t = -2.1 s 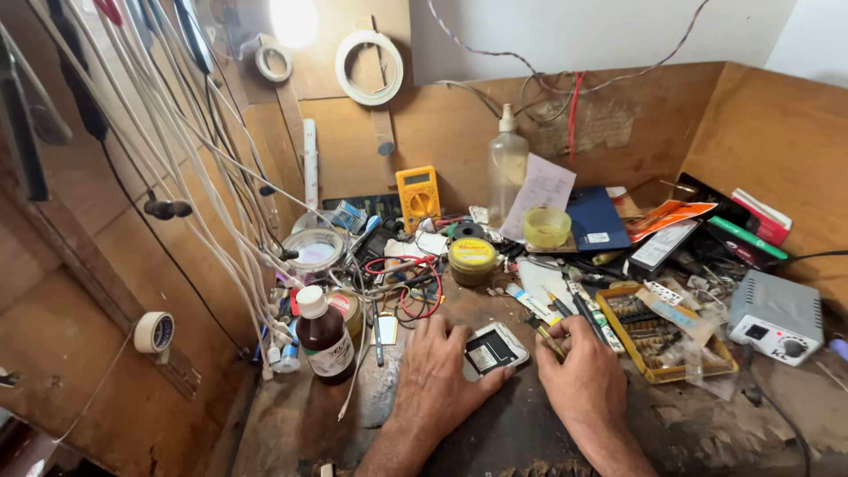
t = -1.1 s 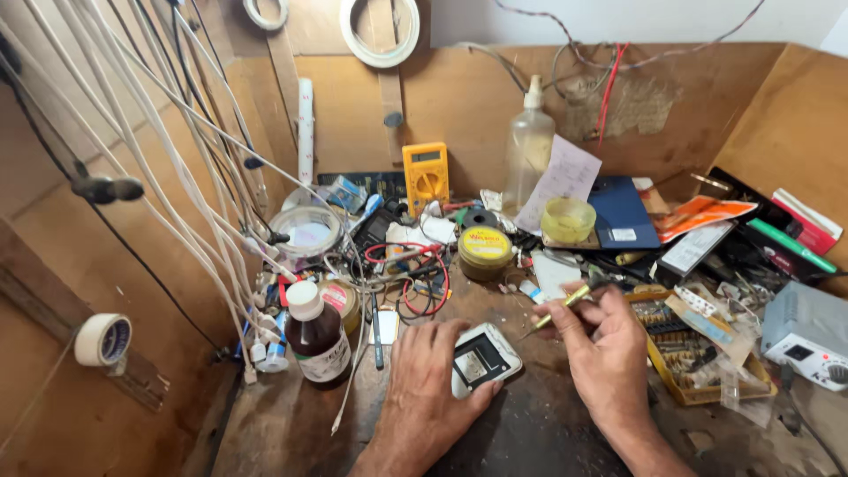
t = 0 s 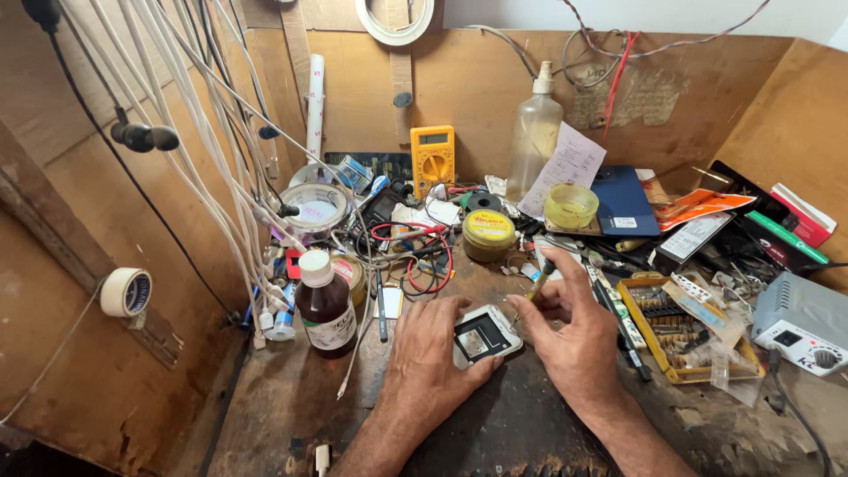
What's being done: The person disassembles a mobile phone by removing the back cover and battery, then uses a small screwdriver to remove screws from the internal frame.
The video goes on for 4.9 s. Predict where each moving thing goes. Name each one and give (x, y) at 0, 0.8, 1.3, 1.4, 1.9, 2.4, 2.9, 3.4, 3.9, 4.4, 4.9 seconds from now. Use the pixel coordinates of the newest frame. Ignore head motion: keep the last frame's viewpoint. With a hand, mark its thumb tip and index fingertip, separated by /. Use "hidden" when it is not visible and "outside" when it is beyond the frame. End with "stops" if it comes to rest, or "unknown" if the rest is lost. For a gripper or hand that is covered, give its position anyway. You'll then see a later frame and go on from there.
white mobile phone with back cover off: (473, 339) (477, 347) (479, 350) (478, 349) (478, 350) (479, 352) (463, 354) stops
left hand: (492, 364)/(465, 305) (497, 367)/(468, 310) (499, 370)/(469, 309) (499, 371)/(469, 310) (497, 369)/(470, 311) (497, 370)/(467, 309) (524, 312)/(522, 299) (520, 296)/(532, 292) (531, 300)/(527, 288) (527, 312)/(527, 300) (527, 312)/(530, 301)
right hand: (513, 303)/(544, 246) (510, 305)/(535, 251) (518, 305)/(538, 255) (519, 305)/(539, 255) (517, 300)/(542, 248) (522, 305)/(543, 253) (524, 291)/(526, 255) (514, 290)/(519, 253) (515, 290)/(516, 260) (516, 288)/(513, 256) (525, 290)/(519, 252)

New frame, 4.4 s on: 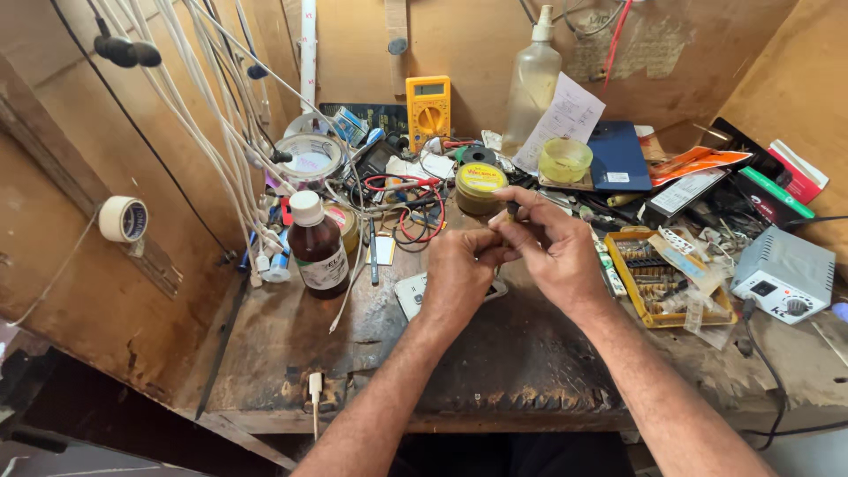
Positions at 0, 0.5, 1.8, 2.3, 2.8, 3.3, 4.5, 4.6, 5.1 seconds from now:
right hand: (499, 229)/(497, 198) (508, 230)/(503, 193) (504, 233)/(520, 194) (512, 234)/(515, 202) (507, 239)/(514, 196) (497, 241)/(516, 197) (497, 238)/(513, 194) (497, 236)/(512, 192) (497, 233)/(509, 188)

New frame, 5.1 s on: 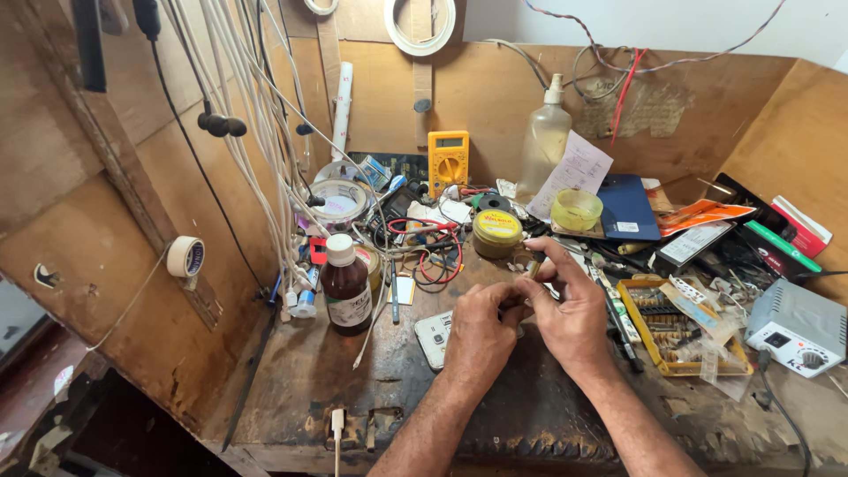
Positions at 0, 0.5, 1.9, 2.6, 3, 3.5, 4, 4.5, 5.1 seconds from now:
white mobile phone with back cover off: (462, 334) (462, 334) (462, 334) (462, 334) (462, 334) (462, 334) (462, 334) (476, 326) (484, 316)
small yellow screwdriver with black cap: (530, 276) (528, 280) (525, 279) (546, 268) (530, 303) (522, 297) (567, 283) (572, 277) (572, 273)
left hand: (522, 307)/(522, 297) (493, 287)/(507, 276) (468, 273)/(477, 264) (470, 277)/(479, 269) (473, 279)/(480, 272) (481, 289)/(485, 280) (486, 295)/(484, 281) (504, 351)/(459, 303) (505, 348)/(478, 285)
right hand: (517, 280)/(528, 239) (516, 281)/(527, 239) (513, 278)/(526, 236) (545, 273)/(557, 227) (508, 316)/(522, 311) (527, 309)/(528, 296) (549, 279)/(557, 293) (568, 266)/(562, 262) (567, 275)/(609, 234)

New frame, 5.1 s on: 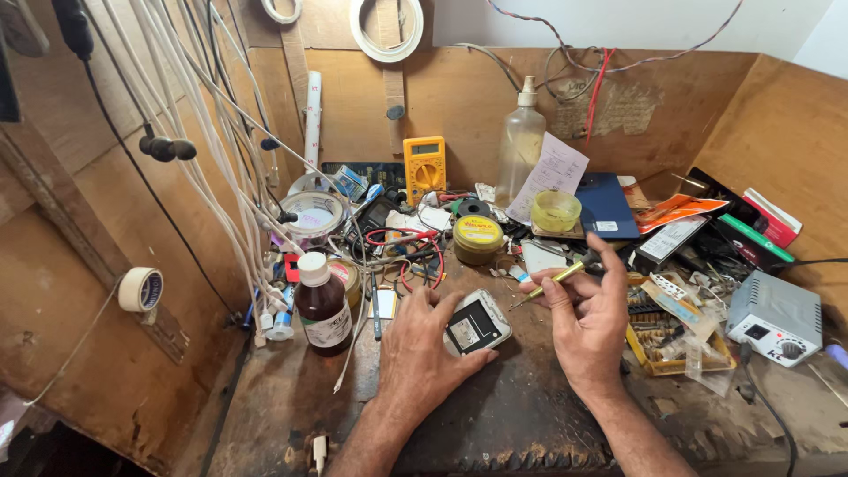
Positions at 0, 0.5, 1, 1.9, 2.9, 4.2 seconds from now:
white mobile phone with back cover off: (466, 329) (470, 332) (466, 325) (460, 323) (476, 301) (463, 341)
small yellow screwdriver with black cap: (553, 280) (555, 280) (559, 280) (555, 283) (553, 297) (540, 286)
left hand: (489, 359)/(459, 296) (491, 362)/(468, 297) (488, 355)/(458, 292) (483, 350)/(447, 294) (449, 310)/(441, 287) (462, 329)/(459, 286)
right hand: (549, 282)/(588, 238) (550, 280)/(588, 240) (551, 279)/(592, 241) (548, 284)/(581, 241) (533, 295)/(527, 300) (531, 285)/(545, 263)

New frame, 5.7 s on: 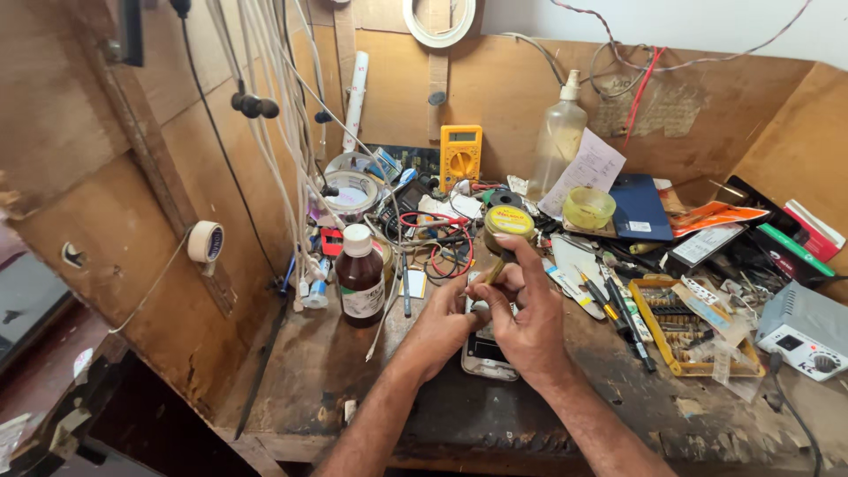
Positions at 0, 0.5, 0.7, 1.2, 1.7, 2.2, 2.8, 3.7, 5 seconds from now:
small yellow screwdriver with black cap: (493, 276) (487, 276) (486, 277) (484, 276) (477, 295) (477, 295) (473, 294) (474, 290) (491, 274)
right hand: (480, 288)/(504, 236) (472, 284)/(501, 231) (475, 287)/(502, 235) (474, 274)/(491, 252) (480, 298)/(488, 284) (483, 304)/(496, 291) (489, 296)/(484, 289) (476, 308)/(482, 289) (480, 267)/(499, 228)

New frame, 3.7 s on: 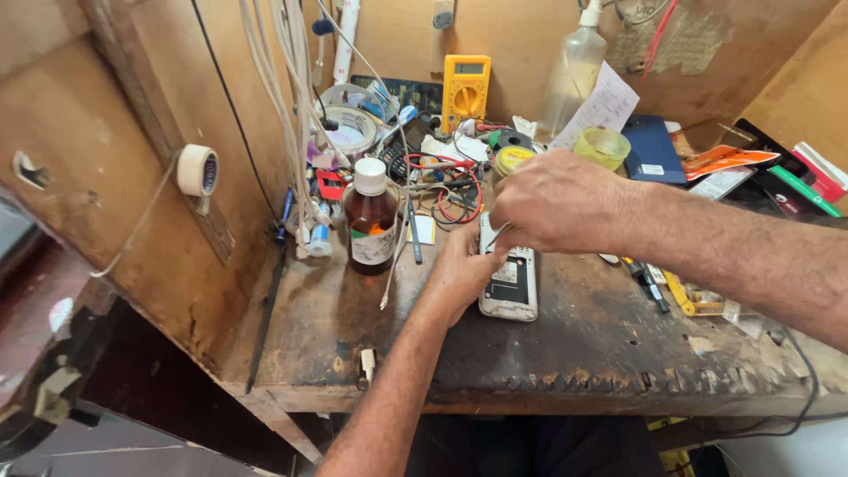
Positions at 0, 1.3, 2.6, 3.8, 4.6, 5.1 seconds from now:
small yellow screwdriver with black cap: (504, 229) (524, 210) (521, 196) (522, 219) (499, 233) (492, 235)
right hand: (506, 248)/(511, 228) (512, 204)/(536, 159) (513, 209)/(528, 153) (507, 220)/(505, 194) (503, 251)/(501, 235) (497, 249)/(500, 236)

